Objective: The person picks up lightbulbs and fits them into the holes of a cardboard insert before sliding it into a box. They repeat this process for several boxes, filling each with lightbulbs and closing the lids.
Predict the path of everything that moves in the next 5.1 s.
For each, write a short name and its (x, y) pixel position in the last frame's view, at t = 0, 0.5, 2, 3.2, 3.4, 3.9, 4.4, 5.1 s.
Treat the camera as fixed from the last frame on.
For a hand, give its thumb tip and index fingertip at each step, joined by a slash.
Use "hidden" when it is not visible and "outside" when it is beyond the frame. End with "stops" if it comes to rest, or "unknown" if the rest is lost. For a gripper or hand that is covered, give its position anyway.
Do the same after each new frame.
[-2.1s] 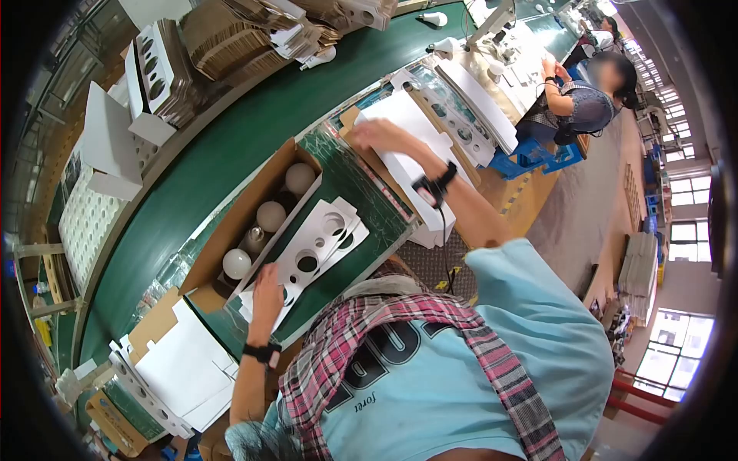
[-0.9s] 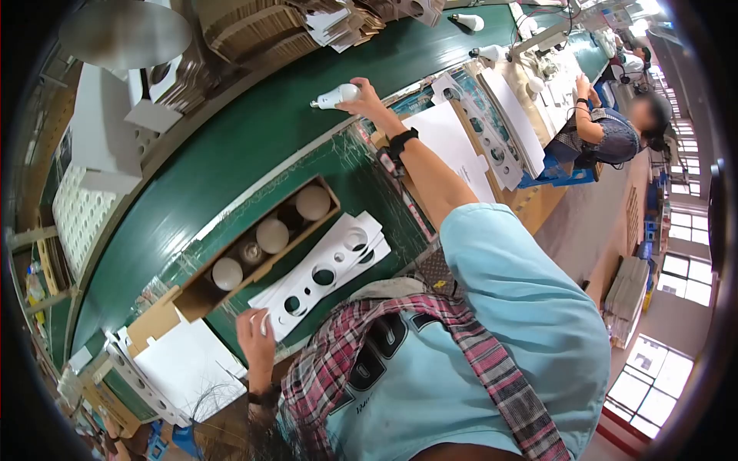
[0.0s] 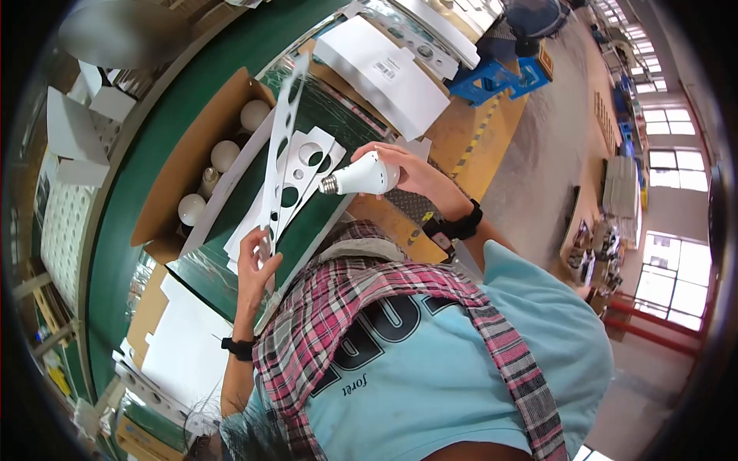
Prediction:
white cardboard insert with holes: (280, 156) (273, 108) outside (347, 121) (343, 140) (341, 147) (327, 156) (204, 167)
white lightbulb: (363, 176) (349, 197) (258, 72) (319, 180) (311, 195) (302, 196) (293, 189) (213, 216)
white lightbulb: hidden hidden outside (352, 127) (344, 145) (362, 132) (366, 133) (227, 130)
left hand: (280, 259)/(263, 233) (296, 216)/(288, 175) (192, 75)/(193, 74) (298, 186)/(290, 181) (297, 197)/(290, 191) (296, 201)/(290, 195) (293, 202)/(286, 195) unknown
right hand: (382, 147)/(353, 156) (364, 161)/(331, 189) outside (349, 131)/(339, 112) (350, 144)/(344, 121) (376, 149)/(377, 135) (366, 135)/(363, 124) (226, 138)/(224, 127)

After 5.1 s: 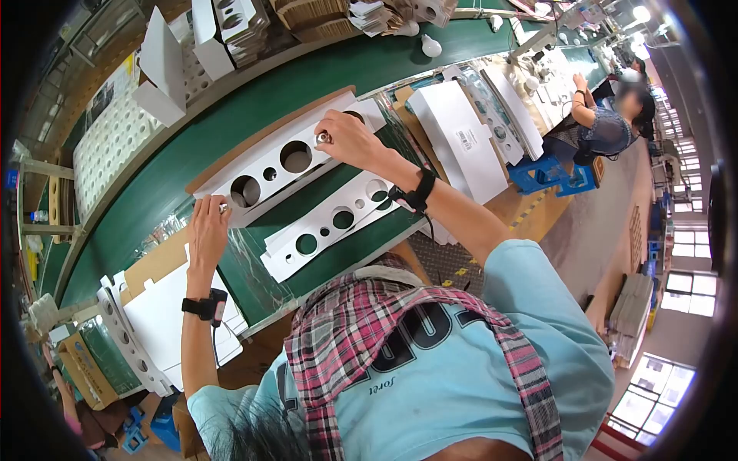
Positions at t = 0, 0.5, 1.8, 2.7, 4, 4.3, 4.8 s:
long white cardboard box: (280, 167) (280, 167) (280, 167) (280, 167) (167, 134) (139, 180) (118, 185)
white cardboard insert with holes: (285, 161) (282, 158) (282, 171) (290, 168) (168, 132) (135, 185) (121, 193)
white lightbulb: (281, 209) (226, 203) (223, 204) hidden (131, 175) (109, 223) (100, 228)
white lightbulb: (324, 139) (322, 135) (322, 158) (321, 157) (202, 122) (158, 172) (144, 179)
right hand: (322, 146)/(323, 136) (322, 142)/(321, 133) (324, 165)/(319, 153) (324, 163)/(314, 149) (229, 115)/(233, 117) (133, 98)/(158, 80) (164, 62)/(176, 70)

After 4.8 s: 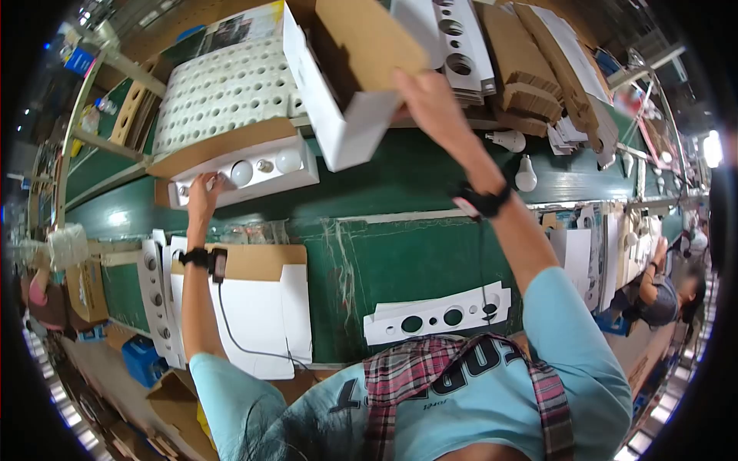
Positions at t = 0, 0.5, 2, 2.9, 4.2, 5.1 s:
long white cardboard box: (236, 167) (219, 232) stops
long white cardboard box: (346, 75) (421, 237) (466, 260) (467, 252) (487, 266) (487, 266)
white cardboard insert with holes: (234, 175) (274, 258) stops
white lightbulb: (526, 174) (526, 174) (471, 275) (462, 272) (454, 278) (454, 278)
white lightbulb: (507, 139) (507, 139) (507, 139) (507, 139) (507, 139) (407, 236)
left hand: (218, 180)/(213, 174) (269, 223)/(298, 206) (382, 263)/(392, 249) (413, 268)/(412, 265) (360, 203)/(365, 187) (409, 249)/(408, 224)
right hand: (394, 78)/(397, 94) (520, 223)/(517, 214) (469, 276)/(463, 262) (448, 278)/(449, 259) (429, 279)/(447, 270) (524, 322)/(529, 265)

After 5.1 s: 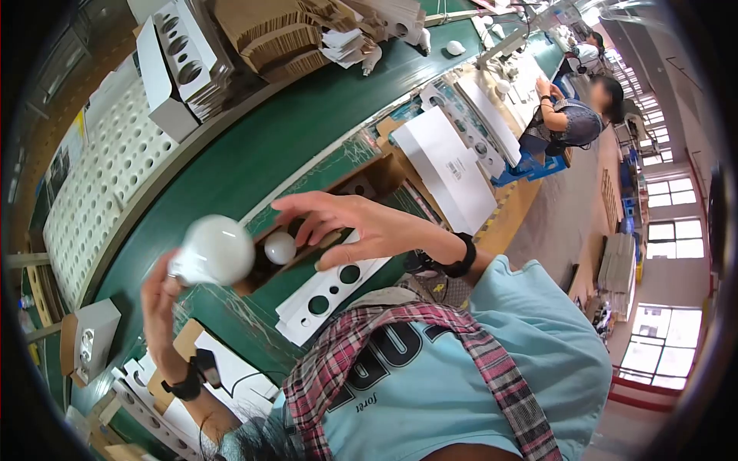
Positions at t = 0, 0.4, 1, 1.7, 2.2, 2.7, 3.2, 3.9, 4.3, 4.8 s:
white lightbulb: (212, 252) (359, 250) (331, 212) (305, 231) stops
white lightbulb: (370, 58) (370, 58) (370, 58) (370, 58) (335, 81) (425, 186) (396, 258) (336, 207) (348, 194) (348, 194)
white lightbulb: (422, 40) (422, 40) (422, 40) (422, 40) (422, 40) (422, 40) (422, 40) (422, 40) (422, 40) (375, 60)
left hand: (175, 276)/(182, 251) (313, 271)/(302, 245) (293, 264)/(304, 250) (275, 281)/(284, 266) (279, 291)/(278, 272) (383, 248)/(359, 209) (361, 267)/(356, 231) (305, 259)/(312, 248) (305, 259)/(311, 248) (313, 252)/(320, 238)
right hand: (325, 270)/(284, 211) (393, 266)/(362, 227) (328, 217)/(334, 201) (377, 88)/(372, 90) (326, 81)/(337, 69) (404, 185)/(395, 165) (408, 271)/(391, 232) (337, 225)/(341, 211) (392, 85)/(390, 83) (371, 82)/(371, 74)

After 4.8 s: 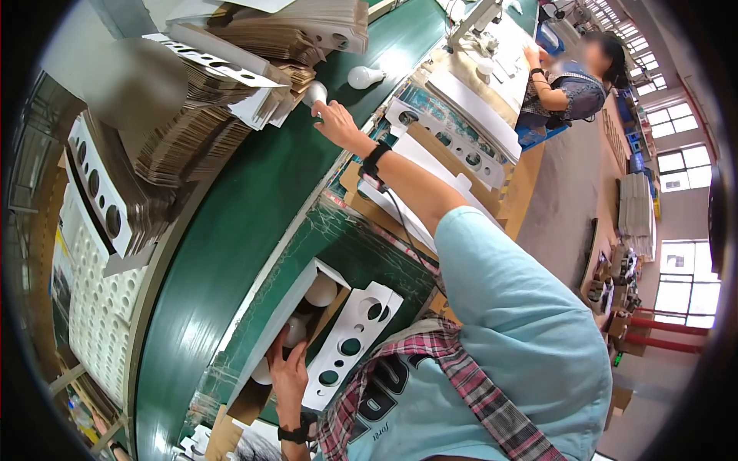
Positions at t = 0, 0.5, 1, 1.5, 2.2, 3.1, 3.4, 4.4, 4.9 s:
white cardboard insert with holes: (348, 349) (348, 349) (348, 349) (348, 349) (348, 349) (343, 349) (353, 360) (310, 442) (274, 393)
white lightbulb: (315, 96) (321, 345) (277, 381) (277, 369) (277, 353) stops
white lightbulb: (364, 77) (364, 77) (364, 77) (364, 77) (364, 77) (343, 153) (428, 273) outside (446, 430)
left hand: (303, 357)/(305, 344) (281, 384)/(277, 371) (277, 388)/(278, 378) (276, 382)/(272, 374) (279, 397)/(277, 388) (334, 393)/(313, 374) (348, 415)/(332, 399) outside/(358, 451) (363, 458)/(337, 419)
right hand: (319, 124)/(316, 114) (364, 315)/(352, 298) (285, 372)/(276, 360) (283, 367)/(280, 355) (362, 150)/(360, 142) (348, 157)/(346, 133) (461, 260)/(427, 254) outside/(415, 460) (448, 405)/(405, 385)

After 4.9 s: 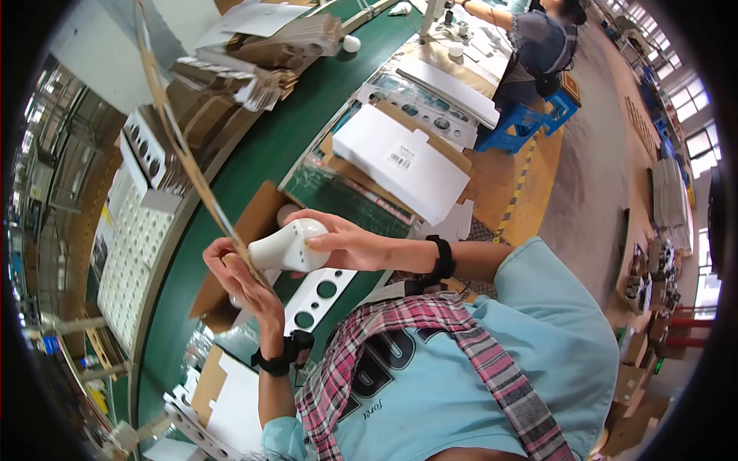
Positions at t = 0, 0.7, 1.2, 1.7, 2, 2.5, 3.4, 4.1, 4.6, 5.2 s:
white cardboard insert with holes: (190, 167) (150, 95) (141, 116) (194, 117) (338, 193) (352, 248) (345, 257) (251, 263) (252, 257) (260, 267)
white lightbulb: (288, 247) (230, 181) (220, 177) (260, 239) (319, 286) (332, 314) (321, 295) (215, 315) hidden hidden
white lightbulb: (351, 44) (351, 44) (335, 54) (350, 49) (360, 166) (365, 232) (358, 233) (245, 252) (243, 243) (258, 254)
left hand: (226, 260)/(232, 242) (178, 163)/(181, 177) (171, 169)/(175, 183) (200, 233)/(205, 241) (285, 269)/(278, 276) (326, 297)/(315, 302) (324, 294)/(313, 297) (218, 310)/(212, 313) (220, 306)/(215, 306) (225, 312)/(224, 311)
right hand: (310, 242)/(287, 227) (356, 49)/(360, 50) (337, 51)/(342, 56) (359, 74)/(347, 62) (369, 162)/(350, 150) (363, 240)/(369, 211) (370, 226)/(365, 218) (265, 246)/(262, 235) (265, 236)/(264, 229) (278, 249)/(271, 245)

